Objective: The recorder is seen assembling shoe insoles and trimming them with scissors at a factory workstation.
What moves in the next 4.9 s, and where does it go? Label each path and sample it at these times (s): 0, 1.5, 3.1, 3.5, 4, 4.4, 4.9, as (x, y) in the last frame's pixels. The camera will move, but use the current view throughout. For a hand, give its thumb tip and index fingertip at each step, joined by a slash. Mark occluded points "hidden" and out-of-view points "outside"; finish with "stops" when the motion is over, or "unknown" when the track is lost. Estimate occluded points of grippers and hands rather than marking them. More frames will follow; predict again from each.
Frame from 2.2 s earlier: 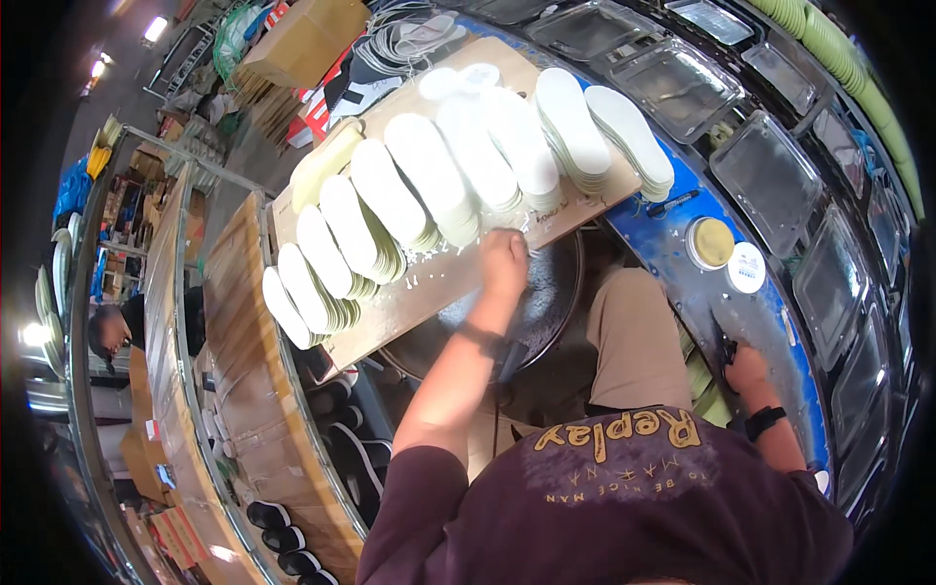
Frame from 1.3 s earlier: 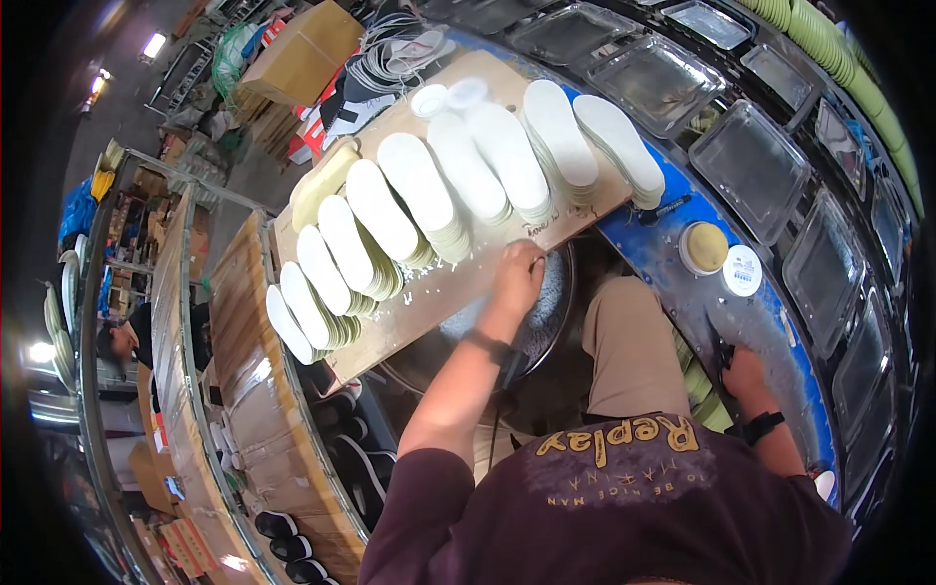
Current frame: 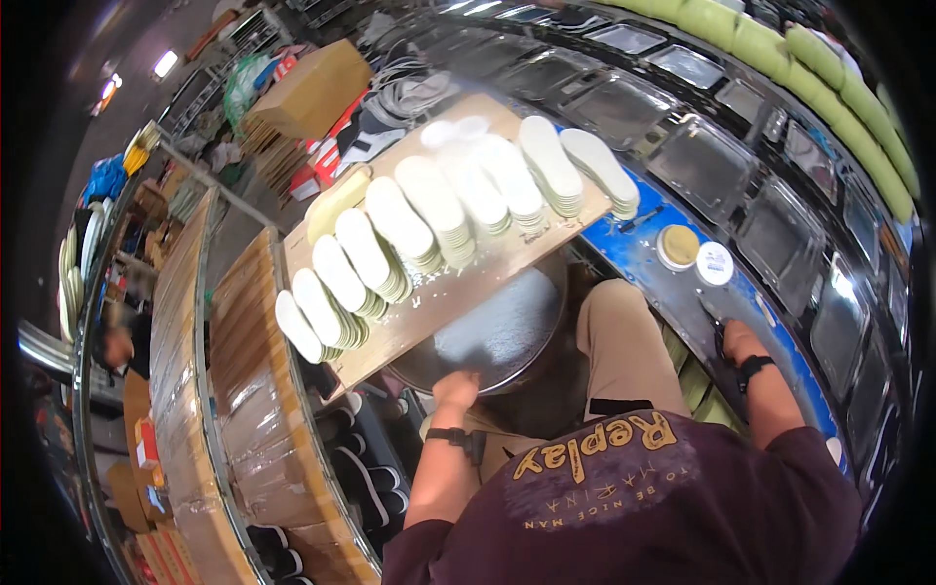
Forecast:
stainless steel thermos body: (51, 354) hidden (52, 357) (55, 359) (98, 317) (411, 443) (467, 418)
steel thermos lid: hidden hidden hidden hidden hidden (295, 357) (387, 371)
left hand: (476, 374)/(471, 379) (455, 377)/(452, 380) unknown
right hand: (729, 345)/(728, 335) (734, 374)/(739, 370) (635, 331)/(637, 326) (630, 325)/(633, 321) (561, 325)/(561, 318) (434, 467)/(362, 367) (477, 443)/(426, 362)

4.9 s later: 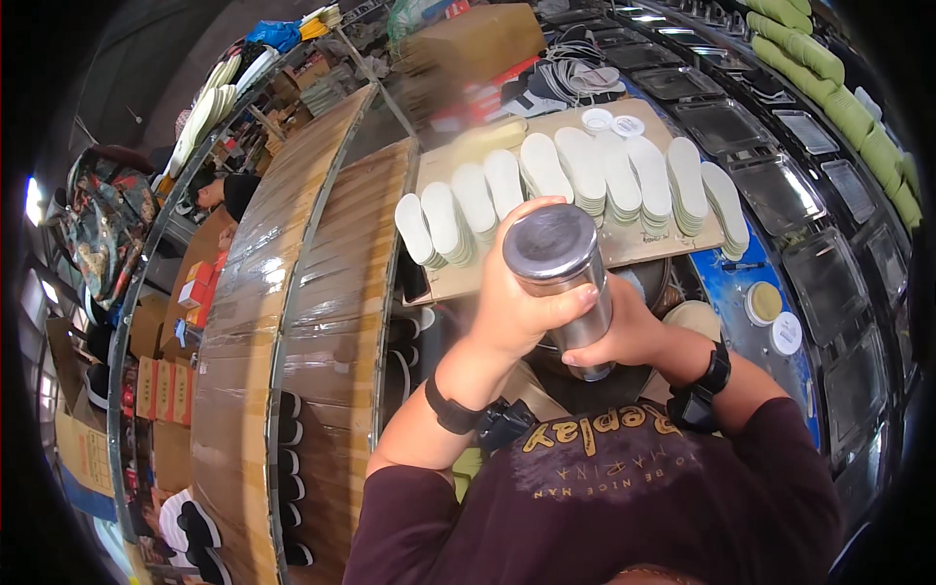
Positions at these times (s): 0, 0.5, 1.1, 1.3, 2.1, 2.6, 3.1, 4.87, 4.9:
stainless steel thermos body: (581, 325) (597, 296) (607, 318) (614, 319) (640, 364) (651, 362) (664, 344) (664, 326) (653, 316)
steel thermos lid: (551, 249) (570, 255) (576, 288) (565, 283) (549, 356) (548, 352) (555, 353) (542, 323) (540, 316)
left hand: (597, 292)/(556, 200) (567, 306)/(570, 213) (584, 324)/(590, 254) (586, 299)/(556, 263) (551, 351)/(539, 332) (560, 355)/(547, 337) (565, 358)/(552, 336) (555, 336)/(533, 295) (554, 326)/(528, 284)
right hand: (570, 359)/(557, 275) (592, 333)/(591, 271) (600, 355)/(596, 293) (604, 354)/(599, 289) (618, 382)/(597, 290) (619, 345)/(605, 301) (635, 320)/(625, 292) (646, 332)/(640, 262) (638, 341)/(637, 256)

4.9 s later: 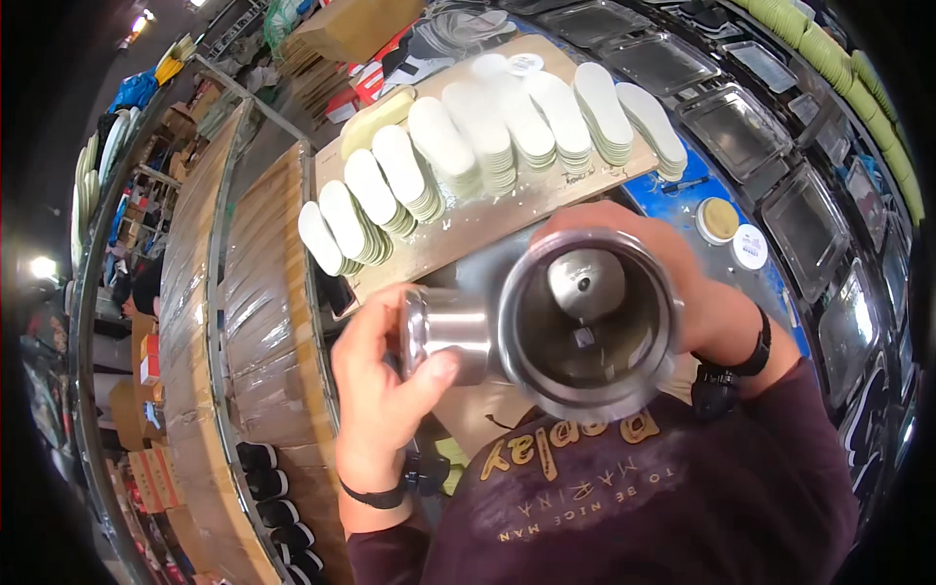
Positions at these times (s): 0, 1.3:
stainless steel thermos body: (588, 317) (556, 299)
steel thermos lid: (446, 336) (499, 287)
left hand: (463, 349)/(425, 296) (505, 335)/(488, 228)
right hand: (574, 349)/(547, 241) (561, 338)/(538, 266)

